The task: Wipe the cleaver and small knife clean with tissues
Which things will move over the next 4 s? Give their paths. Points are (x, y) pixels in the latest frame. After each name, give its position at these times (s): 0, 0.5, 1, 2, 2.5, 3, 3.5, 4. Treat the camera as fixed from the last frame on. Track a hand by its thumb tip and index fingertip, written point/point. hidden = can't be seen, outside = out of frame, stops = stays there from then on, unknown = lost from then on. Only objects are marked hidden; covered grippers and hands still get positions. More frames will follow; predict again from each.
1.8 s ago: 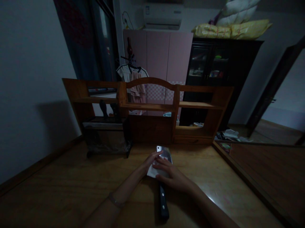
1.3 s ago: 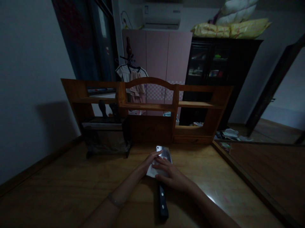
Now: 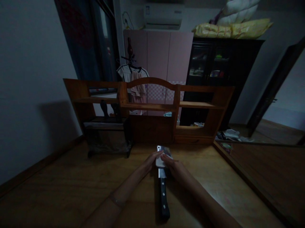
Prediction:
white tissue: (161, 161) (160, 159) (159, 151) (160, 173) (164, 181) (162, 181) (160, 200) (160, 184)
right hand: (166, 163)/(159, 156) (163, 166)/(159, 154) (161, 158)/(158, 148) (171, 186)/(159, 171) (176, 196)/(164, 178) (171, 197)/(160, 178) (172, 224)/(157, 197) (165, 195)/(156, 179)

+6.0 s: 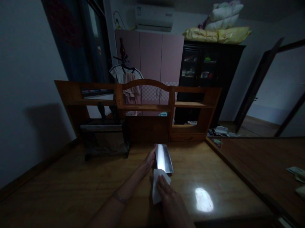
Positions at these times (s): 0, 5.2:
left hand: (160, 144)/(166, 147) (162, 153)/(161, 153)
right hand: (168, 197)/(154, 181) (168, 188)/(155, 175)

